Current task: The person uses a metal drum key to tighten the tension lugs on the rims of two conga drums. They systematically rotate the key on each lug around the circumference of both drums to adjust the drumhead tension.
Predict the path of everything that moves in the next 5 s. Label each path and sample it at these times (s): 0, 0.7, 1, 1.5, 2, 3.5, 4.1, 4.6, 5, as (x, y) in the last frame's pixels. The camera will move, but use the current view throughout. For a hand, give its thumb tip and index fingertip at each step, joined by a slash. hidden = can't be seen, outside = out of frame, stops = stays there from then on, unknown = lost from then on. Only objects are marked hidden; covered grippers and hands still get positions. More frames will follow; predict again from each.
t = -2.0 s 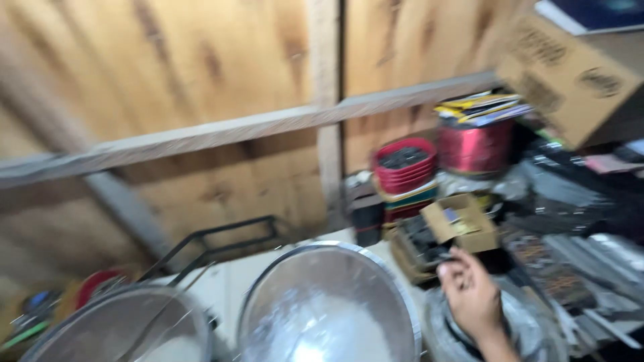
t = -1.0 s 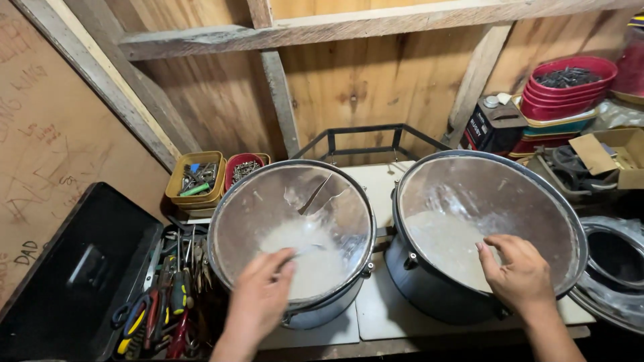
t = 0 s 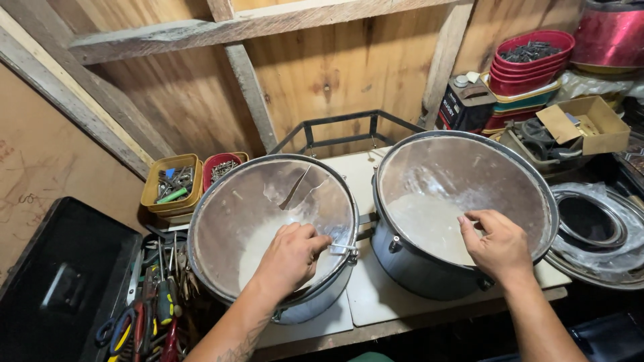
L-shaped metal drum key: (337, 246) (337, 242) (338, 247) (337, 252) (336, 244) (327, 246) (331, 259) (352, 279) (380, 274)
left hand: (310, 261)/(330, 240) (306, 258)/(330, 239) (306, 264)/(328, 245) (309, 264)/(328, 250) (305, 255)/(330, 240) (329, 278)/(307, 235) (334, 281)/(310, 264) (359, 324)/(339, 306) (423, 319)/(405, 289)
right hand: (463, 219)/(466, 216) (463, 221)/(464, 217) (462, 223)/(464, 219) (461, 224)/(463, 222) (462, 224)/(462, 221) (439, 266)/(445, 233) (437, 267)/(437, 235) stops

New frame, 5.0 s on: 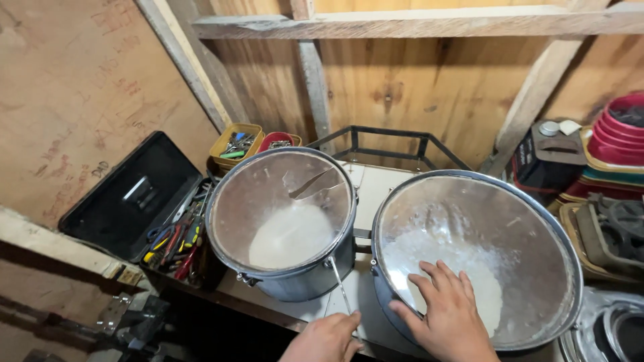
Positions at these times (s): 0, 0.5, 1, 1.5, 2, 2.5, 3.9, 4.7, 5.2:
L-shaped metal drum key: (342, 289) (338, 262) (358, 281) (343, 257) (292, 242) (309, 238) hidden (312, 213) (308, 211)
left hand: (359, 348)/(359, 313) (405, 314)/(383, 292) (354, 281)/(360, 269) (332, 271)/(340, 256) (314, 260)/(327, 253) (308, 258)/(330, 251) (305, 258)/(316, 253) (314, 246)/(330, 252) (315, 244)/(332, 247)
right hand: (395, 306)/(410, 281) (423, 287)/(426, 281) (422, 285)/(429, 278) (426, 287)/(432, 278) (427, 286)/(431, 278) (427, 285)/(431, 278) (428, 285)/(432, 277) (426, 283)/(431, 277) (394, 307)/(405, 272)

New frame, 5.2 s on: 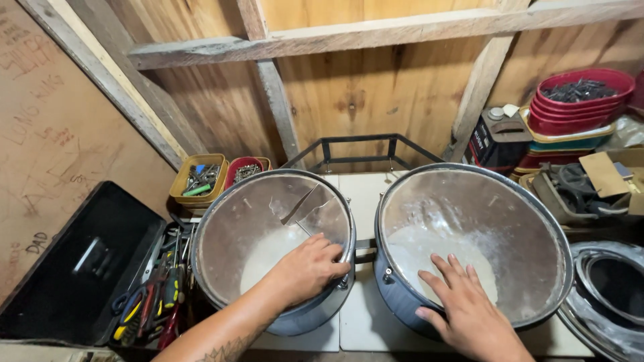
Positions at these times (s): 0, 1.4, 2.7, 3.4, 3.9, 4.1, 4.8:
L-shaped metal drum key: (311, 236) (311, 211) (302, 218) (306, 213) stops
smaller drum with torn clear head: (273, 242) (282, 213) stops
larger drum with intact clear head: (474, 248) (463, 215) stops
left hand: (326, 269)/(345, 267) (340, 233)/(341, 236) (328, 238)/(343, 236) (329, 235)/(343, 236) (329, 235)/(342, 238) (327, 237)/(342, 237) (350, 242)/(340, 244)
right hand: (420, 312)/(421, 275) (415, 258)/(422, 232) (410, 268)/(413, 242) (411, 267)/(417, 239) stops

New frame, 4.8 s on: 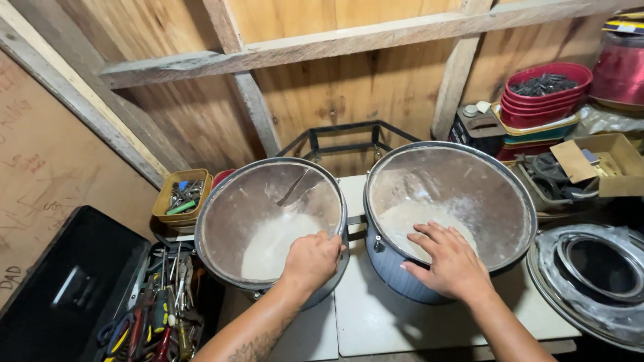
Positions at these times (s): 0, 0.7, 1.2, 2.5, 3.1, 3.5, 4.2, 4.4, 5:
left hand: (342, 248)/(332, 250) (322, 246)/(328, 249) (326, 241)/(335, 246) (334, 248)/(336, 247) (331, 248)/(330, 247) (327, 243)/(336, 241) (322, 245)/(342, 244) (339, 246)/(332, 243) (342, 247)/(335, 247)

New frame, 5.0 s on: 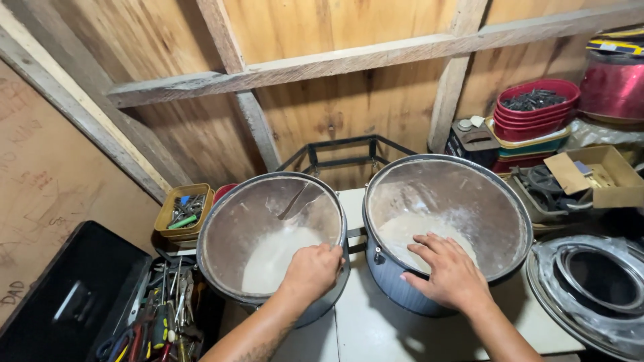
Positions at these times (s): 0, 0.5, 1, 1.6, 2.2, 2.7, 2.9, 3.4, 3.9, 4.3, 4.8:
L-shaped metal drum key: (295, 247) (289, 258) (292, 246) (299, 233) hidden hidden hidden (291, 258) (291, 254) (291, 253) (295, 232)
left hand: (341, 260)/(334, 260) (321, 265)/(332, 261) (324, 262)/(336, 255) (332, 254)/(338, 258) (336, 260)/(333, 262) (336, 265)/(327, 268) (336, 262)/(328, 265) (330, 264)/(333, 261) (324, 264)/(337, 257) (320, 261)/(338, 259) (326, 258)/(342, 256)

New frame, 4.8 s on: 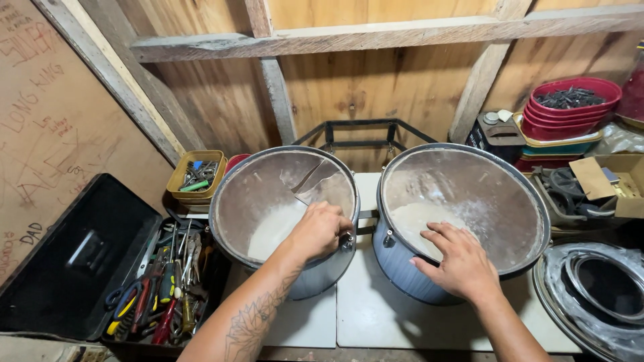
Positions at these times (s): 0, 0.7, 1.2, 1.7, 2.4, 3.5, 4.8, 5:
L-shaped metal drum key: (308, 205) (316, 231) (323, 252) (369, 265) (386, 257) (350, 243) (342, 232) (343, 229)
left hand: (336, 234)/(352, 234) (343, 241)/(346, 238) (296, 271)/(292, 271) (385, 316)/(384, 311) (402, 260)/(392, 251) (348, 251)/(351, 241) (319, 231)/(339, 228) (330, 222)/(340, 228)
right hand: (415, 262)/(423, 235) (416, 262)/(423, 235) (414, 262)/(425, 235) (440, 239)/(435, 229) (430, 242)/(437, 232) stops

